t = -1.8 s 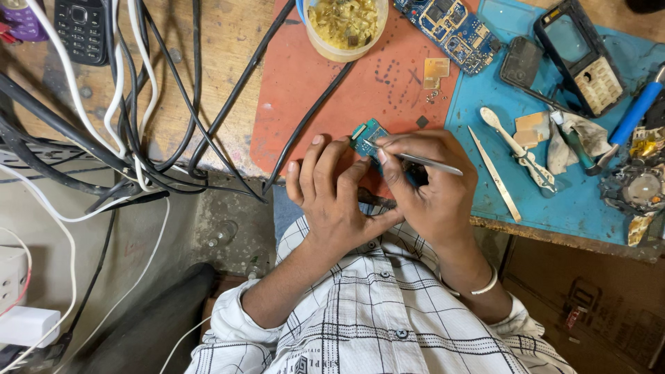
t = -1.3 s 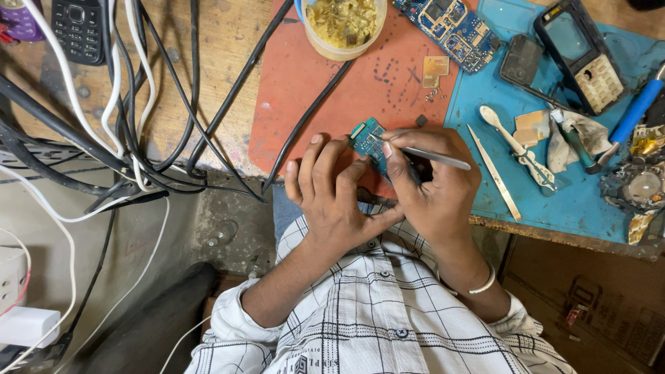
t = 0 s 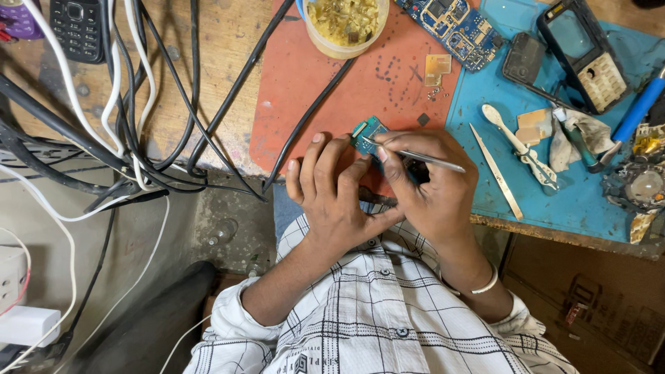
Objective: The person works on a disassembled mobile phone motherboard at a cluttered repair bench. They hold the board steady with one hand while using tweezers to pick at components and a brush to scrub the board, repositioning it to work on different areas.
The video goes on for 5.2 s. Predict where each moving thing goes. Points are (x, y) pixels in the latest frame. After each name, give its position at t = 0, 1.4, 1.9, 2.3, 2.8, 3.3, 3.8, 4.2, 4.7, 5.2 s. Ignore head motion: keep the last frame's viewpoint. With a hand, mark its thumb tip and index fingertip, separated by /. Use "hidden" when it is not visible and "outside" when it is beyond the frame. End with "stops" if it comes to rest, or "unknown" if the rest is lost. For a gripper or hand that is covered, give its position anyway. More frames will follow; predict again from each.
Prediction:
curved metal tweezers: (416, 156) (437, 144) (434, 139) (468, 140) (453, 136) (457, 126) (460, 127) (460, 130) (456, 134) (453, 138)
left hand: (407, 195)/(361, 162) (411, 199)/(362, 161) (411, 198)/(363, 159) (377, 205)/(366, 156) (392, 202)/(382, 157) (385, 201)/(380, 155) stops
right hand: (383, 151)/(391, 143) (403, 134)/(413, 129) (400, 134)/(409, 127) (434, 141)/(461, 126) (419, 136)/(437, 124) (425, 128)/(447, 122) (423, 128)/(448, 123) (423, 132)/(449, 122) (422, 134)/(444, 125) (419, 138)/(440, 128)

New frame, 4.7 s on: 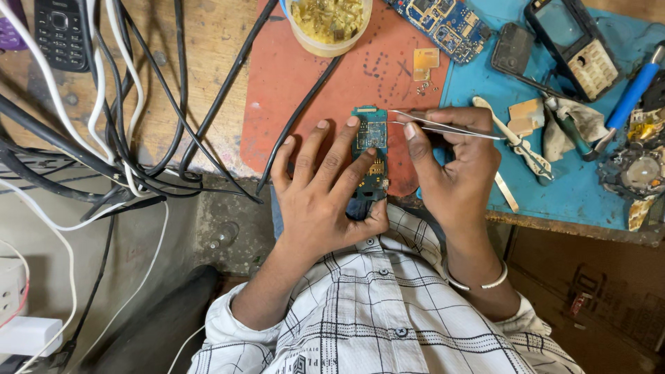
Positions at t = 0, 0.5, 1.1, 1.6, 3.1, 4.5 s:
curved metal tweezers: (447, 127) (444, 131) (444, 137) stops

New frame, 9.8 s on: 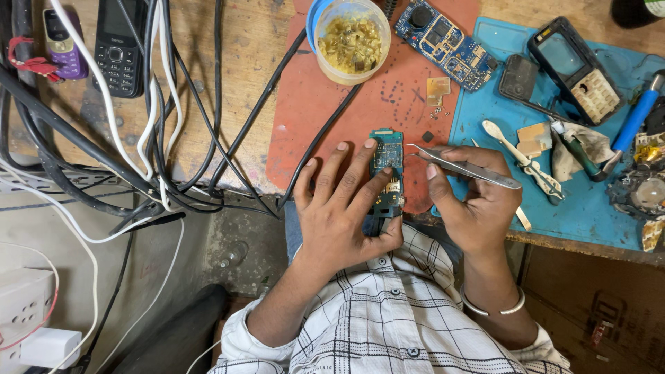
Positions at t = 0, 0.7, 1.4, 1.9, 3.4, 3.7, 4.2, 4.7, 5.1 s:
teal phone motherboard: (386, 172) (387, 173) (389, 178) (390, 173) (402, 170) stops
curved metal tweezers: (465, 169) (464, 169) (455, 176) (463, 175) (445, 212) (444, 215) (451, 223) (470, 177) (463, 169)
left hand: (392, 213)/(388, 171) (394, 213)/(388, 171) (387, 222)/(380, 172) (374, 205)/(363, 192) (394, 201)/(379, 197) (388, 201)/(381, 192) (383, 208)/(376, 207) (380, 208)/(368, 224) (391, 206)/(371, 221)
right hand: (431, 168)/(451, 155) (431, 171)/(448, 155) (427, 179)/(441, 162) (434, 177)/(452, 161) (415, 214)/(430, 201) (412, 215)/(427, 206) (418, 226)/(430, 214) (439, 180)/(460, 160) (434, 174)/(452, 155)

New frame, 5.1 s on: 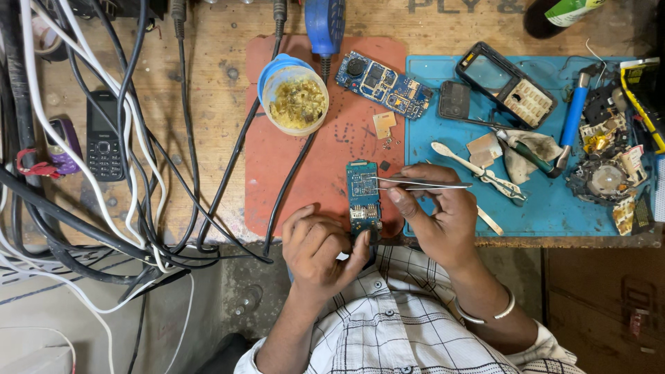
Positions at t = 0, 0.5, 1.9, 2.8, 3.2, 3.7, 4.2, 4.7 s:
left hand: (363, 230)/(346, 248) (363, 229)/(346, 248) (388, 236)/(362, 214) stops

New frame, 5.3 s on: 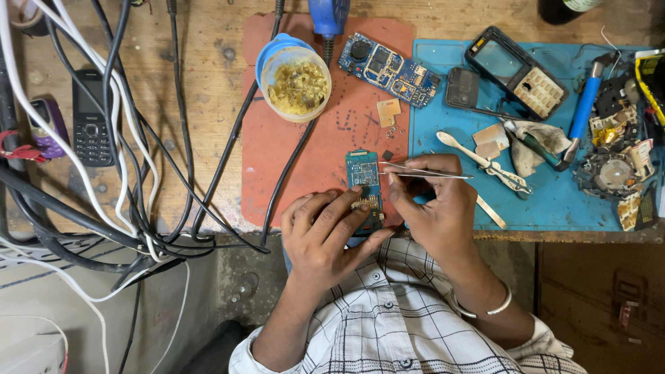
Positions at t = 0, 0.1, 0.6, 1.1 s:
right hand: (391, 180)/(412, 165) (392, 178)/(412, 166) (391, 183)/(400, 172) (392, 178)/(411, 166)

